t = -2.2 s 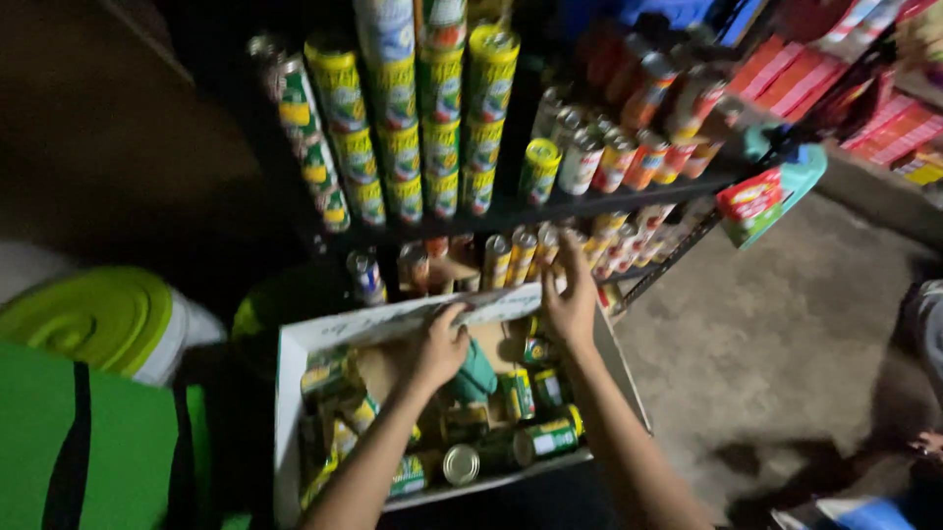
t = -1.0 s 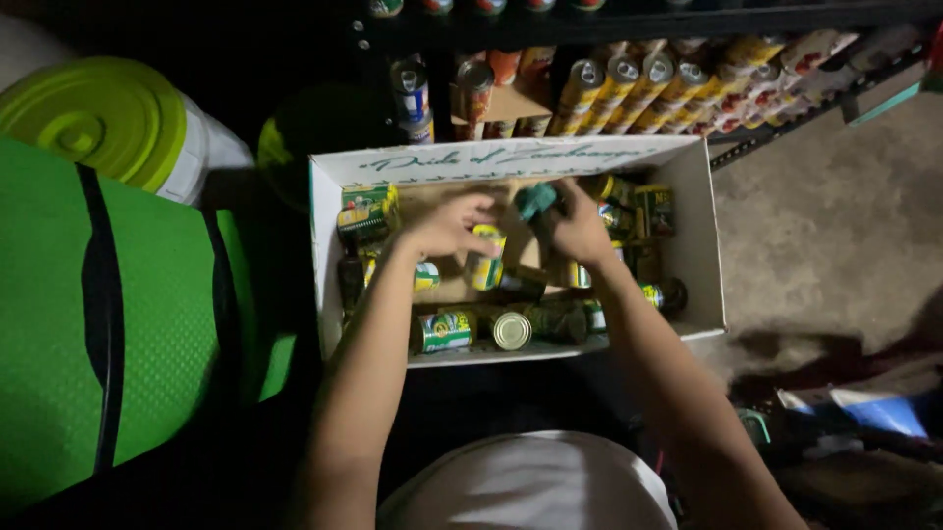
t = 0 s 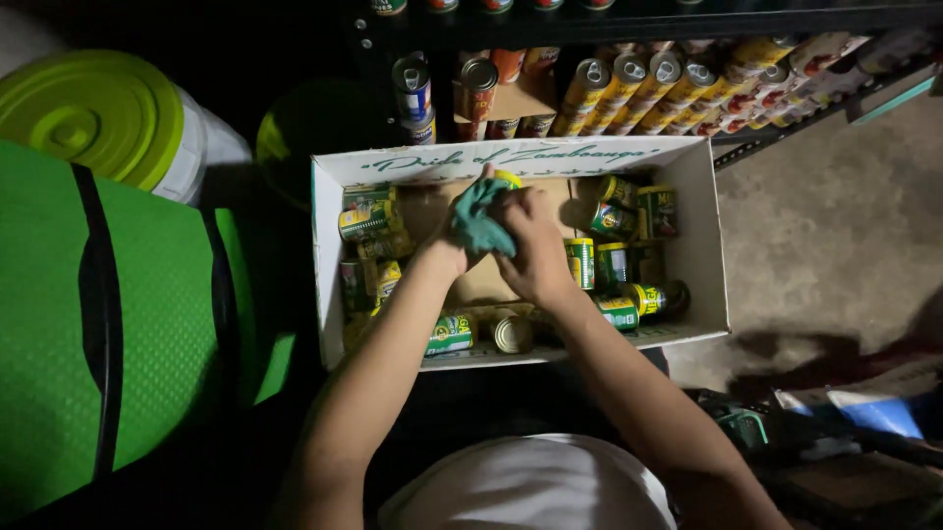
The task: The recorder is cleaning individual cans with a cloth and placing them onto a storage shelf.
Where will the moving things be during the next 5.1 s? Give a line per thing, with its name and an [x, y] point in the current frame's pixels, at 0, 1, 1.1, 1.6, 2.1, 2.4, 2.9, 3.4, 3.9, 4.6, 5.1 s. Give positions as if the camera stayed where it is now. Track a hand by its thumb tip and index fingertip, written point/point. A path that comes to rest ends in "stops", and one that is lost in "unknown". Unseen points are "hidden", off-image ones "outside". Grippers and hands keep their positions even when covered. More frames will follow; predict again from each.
teal cleaning cloth: [480, 218] [482, 236] [511, 208] [513, 192] [515, 201] [480, 230] [495, 220] [535, 195] [492, 234] [520, 212] [513, 215]
yellow and green sardine can: [500, 187] [491, 205] [490, 231] [485, 224] [488, 234] [484, 192] [501, 197] [496, 221] [487, 207] [466, 202] [464, 194]
left hand: [492, 185]/[508, 193] [477, 189]/[500, 212] [443, 212]/[467, 234] [385, 280]/[415, 303] [384, 297]/[417, 324] [388, 293]/[421, 323] [455, 173]/[485, 215] [492, 178]/[511, 186] [486, 166]/[501, 186] [484, 174]/[465, 190] [478, 169]/[459, 188]
right hand: [489, 245]/[489, 216] [492, 265]/[495, 229] [519, 236]/[526, 210] [513, 215]/[524, 189] [519, 227]/[527, 202] [490, 254]/[497, 226] [508, 239]/[526, 202] [538, 216]/[565, 172] [499, 256]/[497, 215] [518, 244]/[533, 211] [511, 241]/[527, 213]

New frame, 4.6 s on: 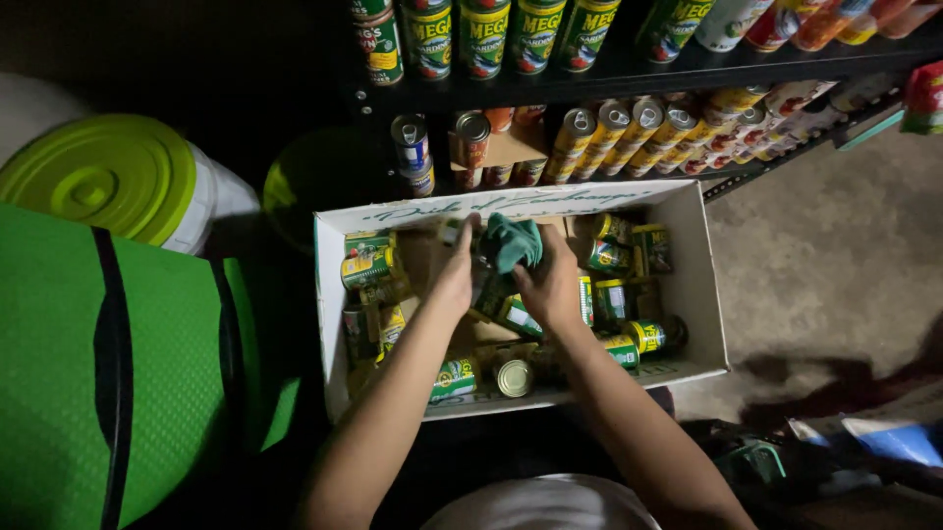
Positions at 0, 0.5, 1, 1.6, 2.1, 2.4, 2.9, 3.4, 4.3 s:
teal cleaning cloth: [511, 243] [504, 246] [502, 248] [540, 240] [518, 241] [514, 246] [517, 243] [512, 251] [552, 245]
yellow and green sardine can: [461, 234] [459, 227] [457, 234] [471, 237] [485, 242] [482, 237] [486, 242] [485, 245] [506, 210]
left hand: [477, 207]/[460, 222] [471, 203]/[454, 220] [488, 209]/[478, 225] [497, 254]/[470, 219] [475, 256]/[488, 236] [477, 250]/[495, 219] [485, 251]/[505, 225] [486, 261]/[505, 225] [523, 223]/[486, 187]
right hand: [512, 273]/[524, 240] [505, 270]/[518, 243] [500, 271]/[517, 251] [528, 257]/[542, 228] [516, 262]/[522, 236] [515, 268]/[522, 256] [518, 267]/[526, 248] [515, 269]/[520, 246] [529, 243]/[536, 195]

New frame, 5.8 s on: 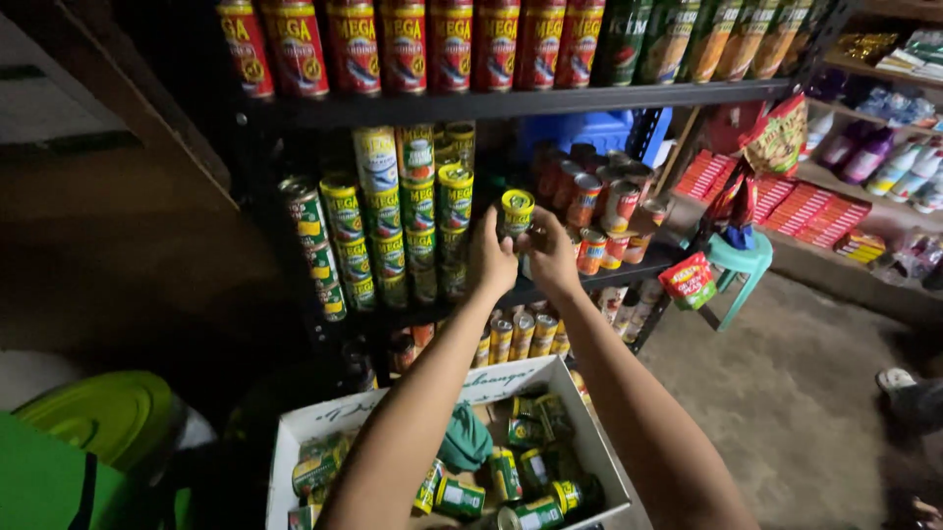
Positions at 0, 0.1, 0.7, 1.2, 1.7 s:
left hand: [509, 239]/[493, 208] [507, 239]/[493, 210] [499, 259]/[490, 238] [450, 368]/[449, 333] [409, 398]/[426, 385]
right hand: [519, 237]/[528, 211] [515, 239]/[525, 212] [511, 250]/[519, 223] [442, 291]/[472, 249] [442, 287]/[467, 249]

